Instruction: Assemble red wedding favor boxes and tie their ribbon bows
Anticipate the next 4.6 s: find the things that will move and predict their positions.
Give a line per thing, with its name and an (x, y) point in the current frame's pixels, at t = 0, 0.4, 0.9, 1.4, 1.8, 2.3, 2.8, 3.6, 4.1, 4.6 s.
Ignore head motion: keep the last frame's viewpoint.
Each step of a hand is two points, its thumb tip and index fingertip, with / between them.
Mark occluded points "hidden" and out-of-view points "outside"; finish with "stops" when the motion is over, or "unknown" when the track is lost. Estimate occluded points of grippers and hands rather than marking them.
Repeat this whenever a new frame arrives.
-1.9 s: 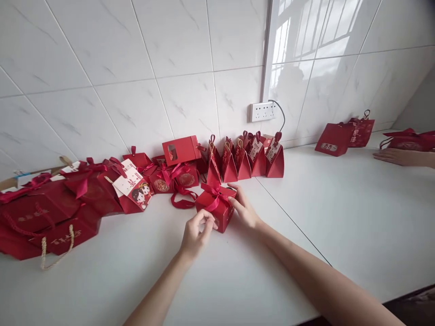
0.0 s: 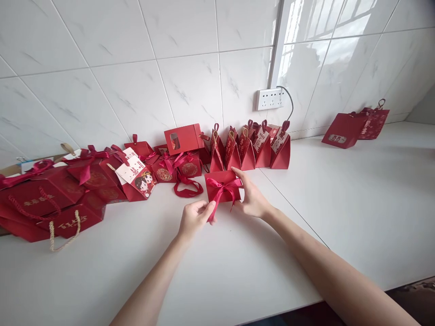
red favor box with satin bow: (223, 187) (222, 189) (208, 197) (206, 195) (208, 198) (211, 198) (213, 198) (215, 196) (215, 194) (219, 196)
left hand: (215, 202)/(211, 218) (209, 208)/(202, 208) (205, 197)/(195, 181) (200, 196)/(192, 184) (209, 197)/(194, 184) (211, 199)/(197, 184) (199, 196)/(197, 207) (202, 193)/(200, 205) (210, 197)/(198, 193) (213, 201)/(204, 198)
right hand: (238, 201)/(231, 168) (238, 203)/(230, 170) (231, 199)/(224, 185) (213, 215)/(217, 225) (221, 221)/(228, 227) (220, 203)/(232, 202) (224, 190)/(234, 196) (229, 185)/(236, 194) (224, 198)/(219, 195) (228, 187)/(222, 189)

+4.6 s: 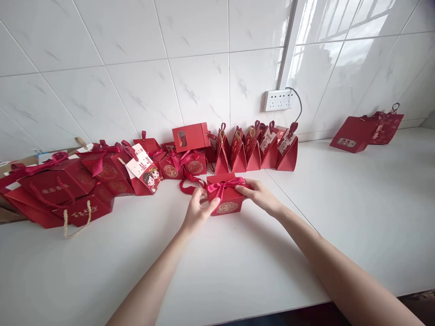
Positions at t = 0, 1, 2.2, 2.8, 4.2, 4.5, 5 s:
red favor box with satin bow: (224, 194) (212, 194) (215, 195) (218, 196) (223, 187) stops
left hand: (219, 198)/(210, 195) (215, 194)/(200, 180) (219, 195)/(203, 181) (220, 196)/(205, 178) (205, 190)/(203, 196) (201, 187)/(204, 191) (219, 201)/(222, 203)
right hand: (234, 185)/(228, 187) (225, 197)/(230, 202) (229, 188)/(237, 198) (223, 217)/(227, 174) (226, 205)/(234, 168) stops

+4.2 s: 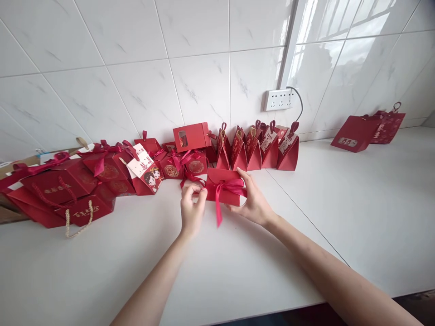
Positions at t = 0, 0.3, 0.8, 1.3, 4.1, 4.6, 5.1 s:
red bow-tied box with red cord handle: (58, 184) (58, 184) (58, 184) (58, 184) (58, 184) (58, 184) (27, 176)
left hand: (206, 190)/(204, 195) (202, 187)/(205, 191) (220, 200)/(223, 202) (201, 190)/(202, 189) (187, 192)/(188, 184) (121, 192)/(91, 191) (58, 178)/outside
right hand: (227, 204)/(235, 167) (228, 201)/(237, 166) (226, 204)/(235, 168) (236, 188)/(245, 165) unknown

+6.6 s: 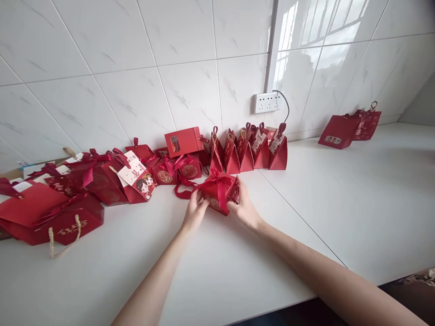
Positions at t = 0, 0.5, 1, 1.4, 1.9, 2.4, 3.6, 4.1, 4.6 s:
red bow-tied box with red cord handle: (220, 193) (221, 189) (212, 200) (212, 199) (215, 197) stops
left hand: (209, 198)/(206, 187) (207, 209)/(208, 193) (200, 196)/(197, 202) (203, 198)/(202, 203) stops
right hand: (226, 201)/(234, 174) (236, 207)/(230, 169) (234, 211)/(218, 180) (223, 202)/(222, 186) (230, 187)/(235, 197) (227, 188)/(226, 195) (229, 184)/(231, 197) stops

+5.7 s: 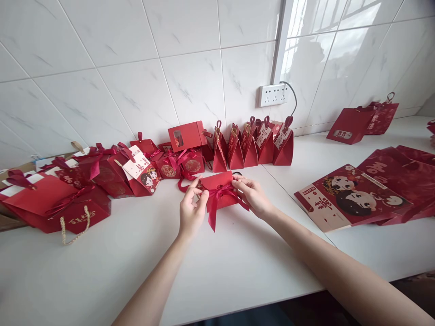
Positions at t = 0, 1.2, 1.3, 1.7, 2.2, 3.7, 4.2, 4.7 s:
left hand: (207, 191)/(203, 200) (208, 190)/(202, 201) (207, 190)/(203, 200) (208, 189)/(203, 199) (212, 193)/(203, 191) (208, 193)/(206, 192) (215, 202)/(220, 199) unknown

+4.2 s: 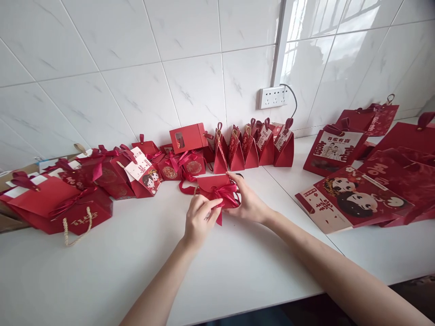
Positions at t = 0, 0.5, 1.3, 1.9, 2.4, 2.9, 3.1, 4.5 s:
red bow-tied box with red cord handle: (217, 192) (217, 195) (218, 200) (141, 189) (135, 214) stops
red bow-tied box with gold cord handle: (82, 212) (82, 212) (82, 212) (82, 212) (72, 217) (54, 197) (44, 157) (232, 204)

